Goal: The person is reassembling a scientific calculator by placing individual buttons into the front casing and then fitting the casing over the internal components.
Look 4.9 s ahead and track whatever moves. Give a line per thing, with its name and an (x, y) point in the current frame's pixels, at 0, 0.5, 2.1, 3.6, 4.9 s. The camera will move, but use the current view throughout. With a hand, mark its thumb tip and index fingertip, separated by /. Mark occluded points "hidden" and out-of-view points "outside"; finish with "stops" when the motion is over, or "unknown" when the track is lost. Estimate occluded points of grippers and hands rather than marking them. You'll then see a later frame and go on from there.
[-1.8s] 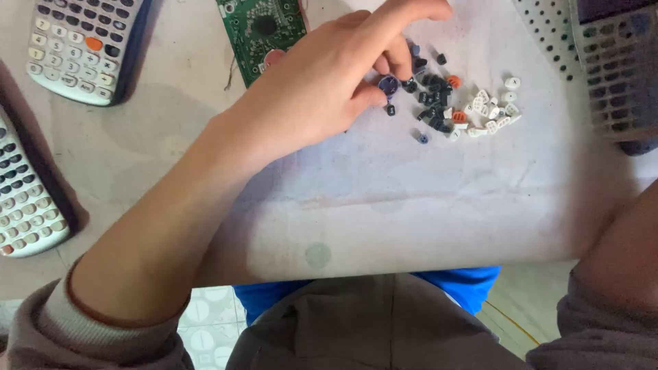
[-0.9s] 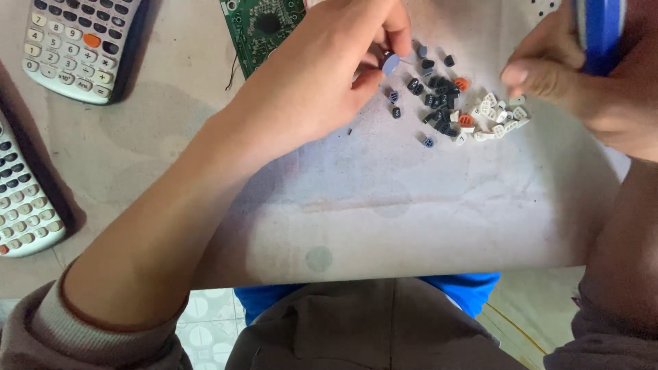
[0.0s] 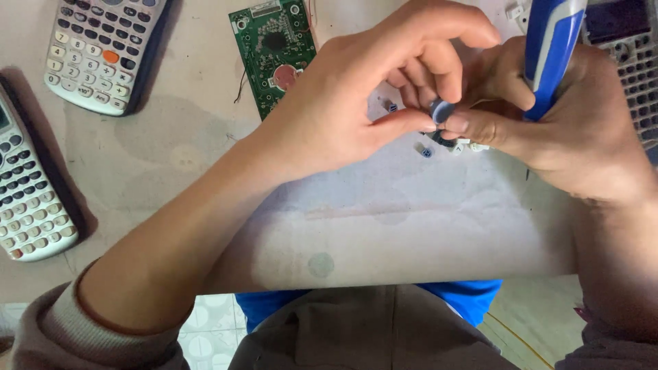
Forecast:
round blue navigation button: (442, 111) (448, 105) (385, 70) (413, 119) (413, 119)
blue and white screwdriver: (550, 57) (569, 51) (612, 84) (563, 42) (541, 52)
white calculator key: (514, 12) (514, 12) hidden (496, 42) (459, 90)
left hand: (442, 113)/(479, 44) (438, 101)/outside (374, 56)/(383, 66) (372, 87)/(423, 73) (453, 165)/(472, 169)
right hand: (446, 128)/(530, 118) (446, 123)/(538, 120) (614, 41)/(609, 67) (511, 47)/(575, 78) (464, 77)/(466, 71)

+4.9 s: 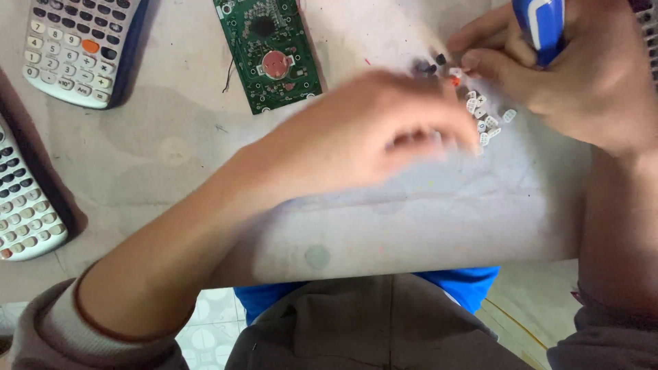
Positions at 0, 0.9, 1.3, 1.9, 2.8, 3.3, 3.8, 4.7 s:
blue and white screwdriver: (542, 29) (537, 33) (550, 56) (559, 39) (511, 46) (509, 46) (507, 45) (563, 42)
pile of black and white calculator keys: (473, 111) (457, 106) (456, 109) (444, 112) stops
white calculator key: (455, 72) (443, 82) (443, 82) hidden hidden hidden hidden hidden
left hand: (449, 151)/(469, 154) (398, 88)/(423, 75) (401, 92)/(414, 81) (418, 125)/(426, 92) (393, 100)/(417, 89) (393, 89)/(417, 81) (393, 88)/(415, 84) (406, 79)/(446, 65)
right hand: (461, 59)/(463, 52) (456, 73)/(555, 81) (501, 144)/(512, 109) (471, 111)/(497, 82) (444, 108)/(473, 87) (442, 105)/(454, 78) (439, 110)/(449, 77) (448, 80)/(471, 64)

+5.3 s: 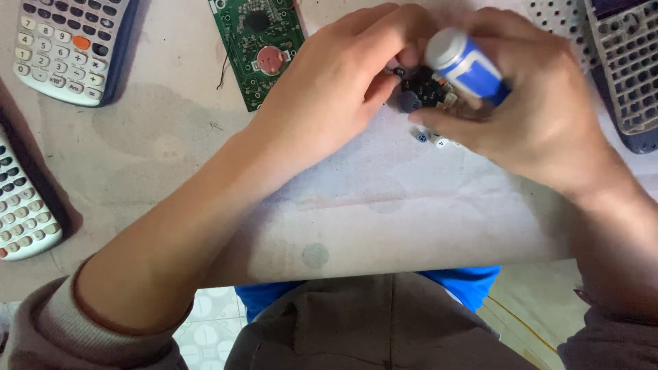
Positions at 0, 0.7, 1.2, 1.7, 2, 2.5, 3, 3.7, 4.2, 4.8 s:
round blue navigation button: (409, 102) (403, 93) (402, 94) (402, 94) (405, 98) (406, 85) (407, 83) hidden hidden hidden
blue and white screwdriver: (469, 68) (536, 33) (498, 41) (502, 37) (513, 34) (536, 33) (488, 54) (505, 51) (542, 31) (553, 25)
pile of black and white calculator keys: (434, 101) (443, 112) (439, 117) (437, 113) (441, 112) (444, 111) (435, 112) (433, 121) (433, 116) (426, 107)
orange calculator key: (447, 78) (447, 78) (447, 78) (447, 78) (447, 78) (447, 78) (439, 93) (432, 94) (446, 80) (466, 60)
left hand: (386, 71)/(405, 58) (398, 97)/(438, 78) (404, 107)/(431, 90) (406, 77)/(430, 56) (411, 91)/(420, 71) (399, 93)/(426, 81) (400, 83)/(413, 81) (416, 119)/(410, 124) (427, 71)/(435, 87) (397, 54)/(424, 60)
right hand: (418, 112)/(448, 75) (447, 88)/(551, 97) (442, 100)/(457, 71) (442, 95)/(520, 87) (447, 90)/(460, 61) (455, 116)/(466, 68) (445, 133)/(476, 110) (451, 127)/(462, 103) (446, 91)/(483, 88) (454, 63)/(461, 59)

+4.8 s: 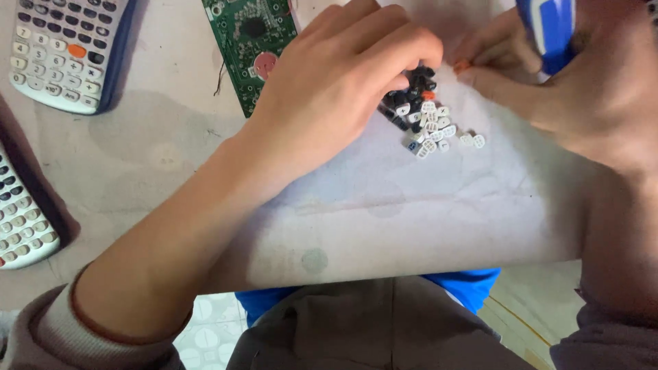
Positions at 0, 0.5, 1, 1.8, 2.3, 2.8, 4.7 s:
blue and white screwdriver: (549, 31) (527, 43) (498, 59) (549, 47) (566, 34) (564, 36) hidden
pile of black and white calculator keys: (423, 114) (426, 124) (420, 120) (423, 132) (423, 122) (416, 110) (416, 110)
orange calculator key: (462, 66) (433, 72) stops
left hand: (393, 60)/(419, 67) (407, 93)/(424, 101) (409, 84)/(420, 95) (444, 86)/(489, 75) (402, 113)/(440, 90) (390, 48)/(431, 24) (391, 49)/(441, 12)
right hand: (450, 69)/(457, 64) (459, 97)/(478, 97) (442, 126)/(454, 98) (432, 101)/(531, 104) (472, 42)/(539, 75) (479, 42)/(501, 59) unknown

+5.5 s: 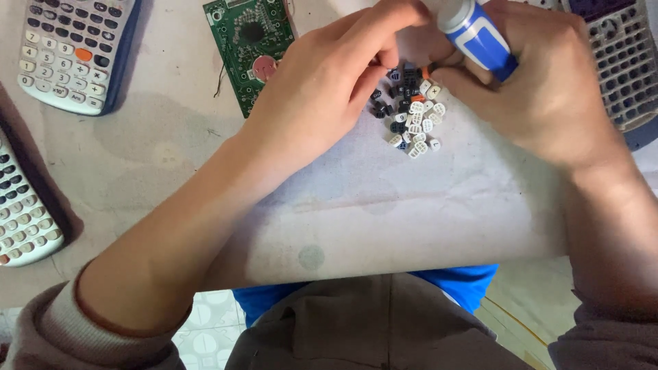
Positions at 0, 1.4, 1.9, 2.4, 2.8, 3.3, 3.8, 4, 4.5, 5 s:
blue and white screwdriver: (478, 39) hidden hidden (623, 10) (523, 24) (463, 47) (477, 38) (479, 36) (492, 34) (528, 29)
left hand: (378, 59)/(416, 26) (353, 91)/(371, 82) (346, 77)/(354, 77) (328, 57)/(368, 52) (319, 56)/(375, 52) (312, 53)/(373, 50) (314, 60)/(371, 54) (312, 59)/(372, 51) (307, 69)/(378, 57) (341, 71)/(400, 31)

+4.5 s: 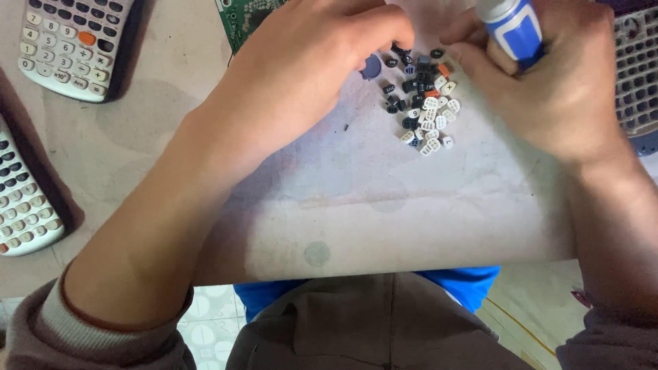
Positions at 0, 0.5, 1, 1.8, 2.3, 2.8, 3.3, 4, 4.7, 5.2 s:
round blue navigation button: (370, 67) (381, 61) (430, 79) (446, 71) (445, 65) (451, 60) (442, 69) (440, 73) (428, 60) (391, 33)
blue and white screwdriver: (512, 31) (551, 25) (585, 82) (604, 58) (619, 61) (623, 60) (611, 60) (576, 65) (619, 43) hidden
left hand: (318, 62)/(393, 51) (354, 64)/(418, 24) (425, 87)/(436, 28) (437, 77)/(466, 4) (433, 61)/(454, 14) (439, 53)/(452, 33) (450, 74)/(453, 55) (438, 80)/(440, 69) (432, 60)/(429, 60) (383, 31)/(386, 29)
right hand: (454, 40)/(532, 81) (466, 33)/(545, 78) (438, 74)/(553, 111) (456, 60)/(554, 101) (461, 48)/(579, 94) (473, 46)/(569, 96) (455, 62)/(555, 101) (465, 76)/(535, 111) (500, 32)/(522, 57) unknown

